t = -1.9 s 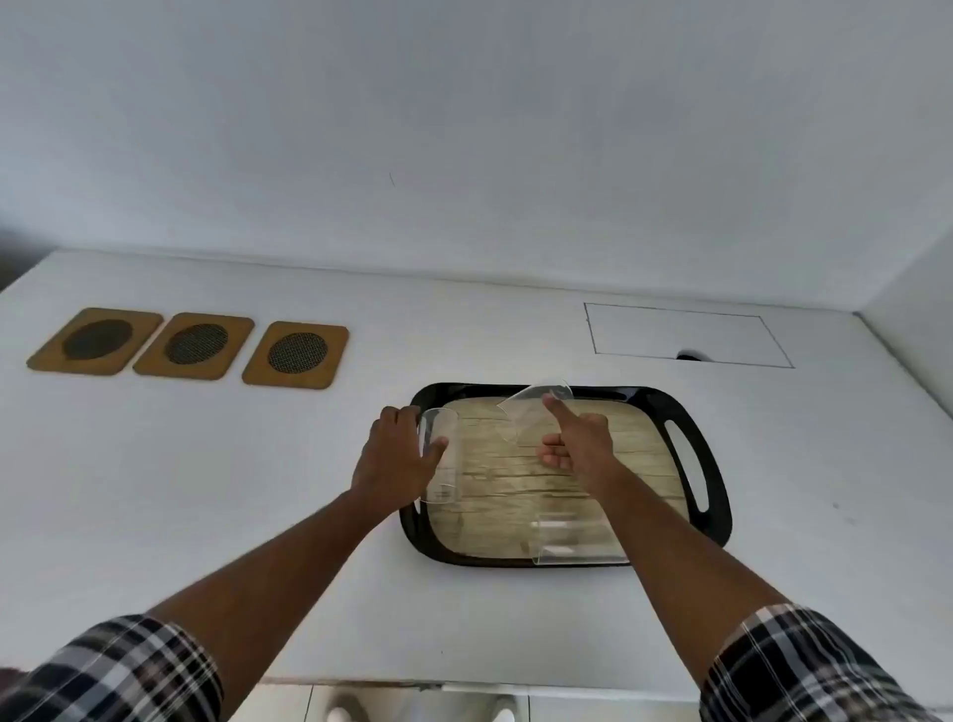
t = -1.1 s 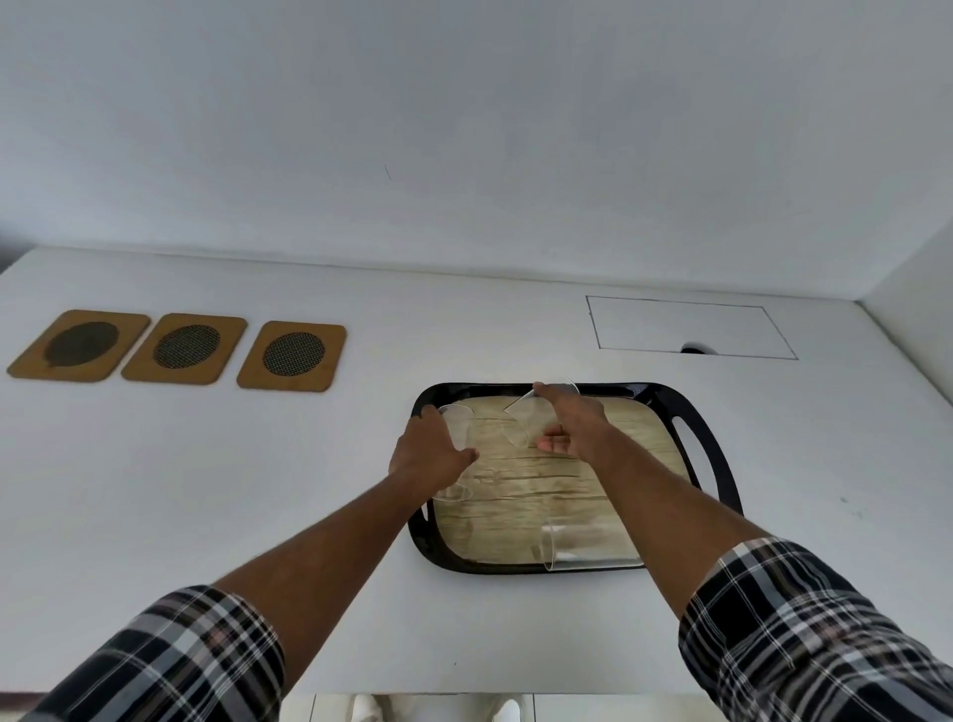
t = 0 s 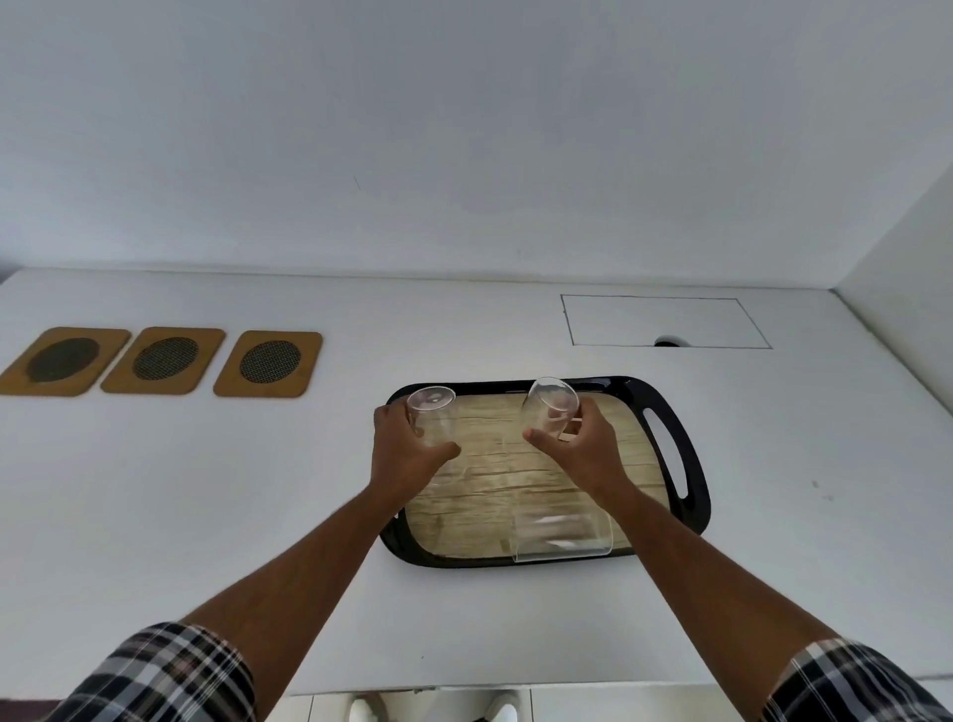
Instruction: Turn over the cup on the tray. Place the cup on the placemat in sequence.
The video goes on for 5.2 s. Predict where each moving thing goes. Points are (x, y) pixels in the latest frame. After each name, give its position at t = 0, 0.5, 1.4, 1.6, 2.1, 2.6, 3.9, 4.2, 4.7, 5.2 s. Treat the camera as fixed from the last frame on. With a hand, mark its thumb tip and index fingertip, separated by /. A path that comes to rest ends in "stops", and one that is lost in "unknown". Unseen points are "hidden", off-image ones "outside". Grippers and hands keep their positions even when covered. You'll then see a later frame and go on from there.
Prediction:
clear drinking glass: (561, 536) (561, 536) (561, 536) (561, 536) (561, 536) (561, 536) (572, 518) (611, 476) (639, 426) (639, 429)
left hand: (458, 451)/(426, 409) (457, 463)/(426, 407) (395, 441)/(369, 414) (357, 472)/(332, 447) (365, 504)/(345, 463) stops
right hand: (524, 432)/(555, 411) (525, 445)/(559, 416) (522, 449)/(554, 419) (521, 452)/(552, 419) (522, 459)/(555, 422) (518, 460)/(553, 422) (586, 542)/(591, 484) (610, 489)/(634, 436) (612, 445)/(648, 394) (614, 449)/(648, 399)

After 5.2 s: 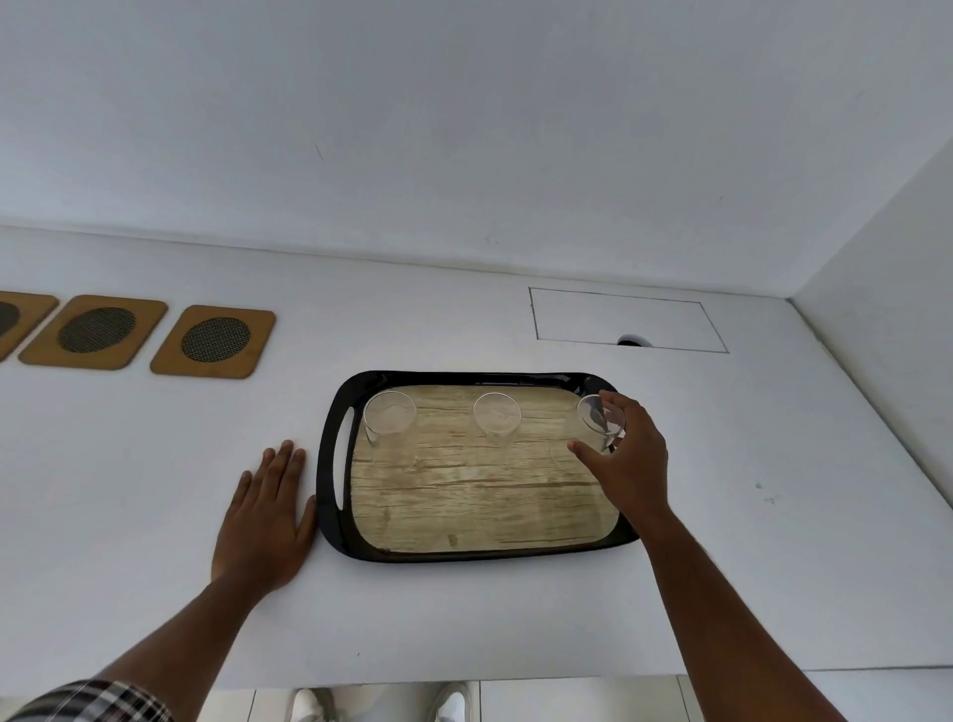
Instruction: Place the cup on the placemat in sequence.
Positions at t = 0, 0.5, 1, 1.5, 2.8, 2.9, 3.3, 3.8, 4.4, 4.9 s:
clear drinking glass: (392, 426) (392, 426) (392, 426) (392, 426) (395, 421) (391, 415) (295, 384) (87, 353) outside outside
left hand: (313, 496)/(294, 452) (312, 497)/(293, 453) (311, 497)/(293, 452) (263, 485)/(251, 443) (215, 486)/(198, 437) (202, 483)/(186, 434) (116, 454)/(106, 408) outside outside outside
right hand: (568, 446)/(604, 398) (565, 447)/(605, 397) (547, 437)/(610, 386) (425, 438)/(473, 385) (366, 441)/(408, 405) (362, 438)/(404, 402) (268, 404)/(316, 369) (58, 378)/(110, 340) outside outside

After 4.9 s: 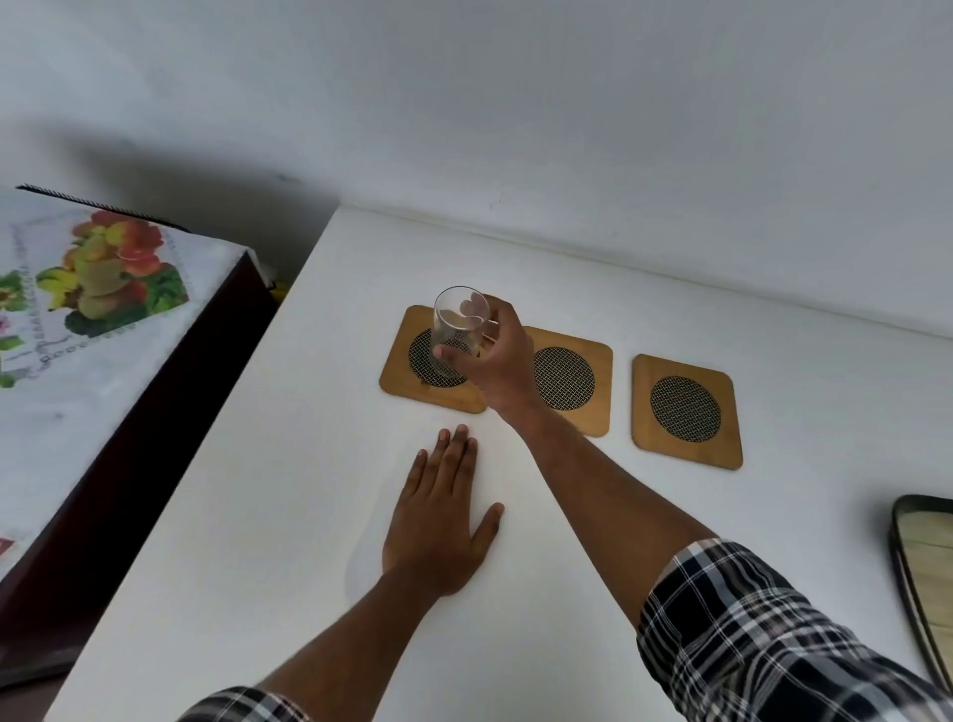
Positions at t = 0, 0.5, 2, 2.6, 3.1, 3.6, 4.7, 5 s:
clear drinking glass: outside outside outside outside outside outside (806, 518) (697, 467)
left hand: (498, 499)/(469, 437) (500, 499)/(471, 437) (680, 587)/(649, 514) (890, 705)/(831, 609) (862, 689)/(821, 603) (865, 691)/(825, 605) (585, 570)/(556, 502) (572, 573)/(546, 500)
right hand: (436, 355)/(473, 309) (425, 352)/(462, 303) (776, 552)/(809, 499) outside outside outside (761, 543)/(819, 501) (659, 494)/(711, 453)

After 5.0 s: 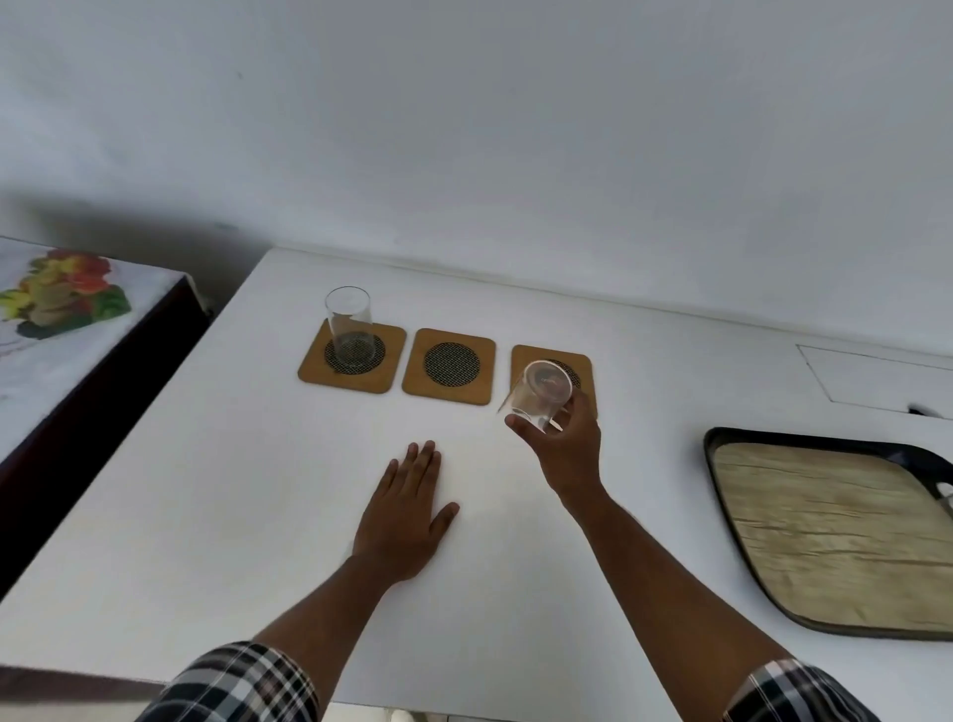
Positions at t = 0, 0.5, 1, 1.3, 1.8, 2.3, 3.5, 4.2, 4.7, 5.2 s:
clear drinking glass: (536, 397) (470, 349) (459, 336) stops
clear drinking glass: outside outside outside outside outside outside outside outside outside (875, 469)
left hand: (454, 499)/(433, 446) (453, 498)/(432, 444) (454, 497)/(432, 444) (454, 496)/(434, 444) (455, 496)/(434, 444) (456, 498)/(435, 447) (729, 554)/(689, 500) (725, 555)/(689, 500) (722, 554)/(687, 500) (669, 535)/(638, 480)
right hand: (508, 418)/(549, 389) (445, 367)/(485, 337) (435, 352)/(473, 325) (433, 353)/(472, 328) (432, 353)/(472, 325) (446, 367)/(497, 330) (848, 523)/(893, 515) (939, 520)/outside (931, 519)/outside (840, 483)/(890, 473)

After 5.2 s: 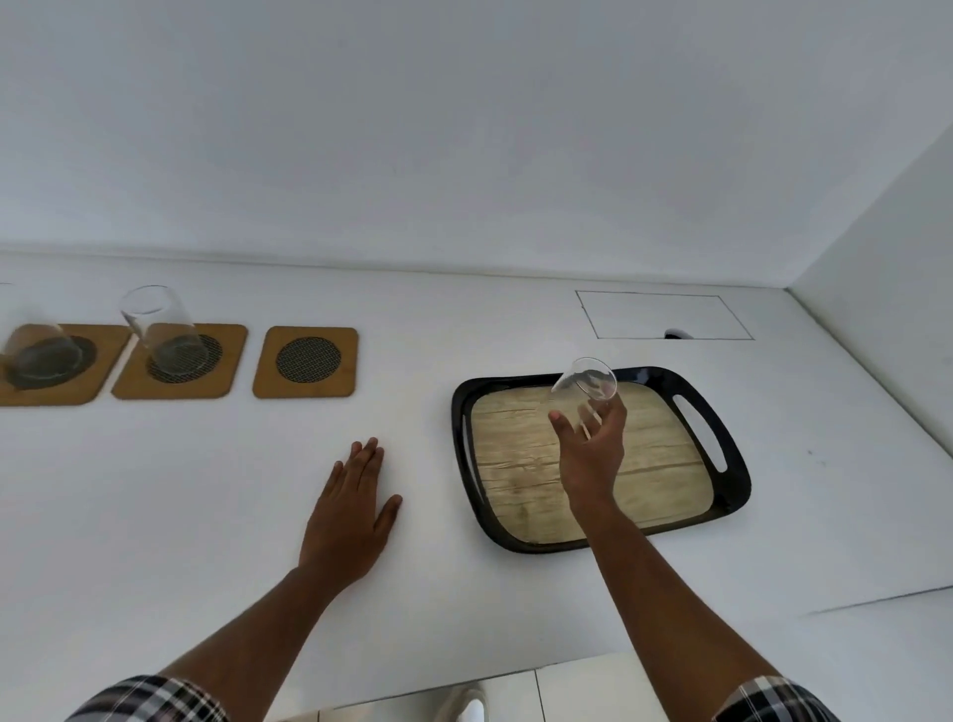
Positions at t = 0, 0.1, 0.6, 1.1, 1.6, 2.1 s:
clear drinking glass: (582, 393) (545, 387) (371, 361) (296, 324) stops
left hand: (394, 495)/(376, 446) (362, 488)/(345, 440) (247, 481)/(225, 435) stops
right hand: (552, 412)/(590, 395) (519, 407)/(558, 388) (357, 384)/(401, 352) (282, 349)/(328, 318) stops

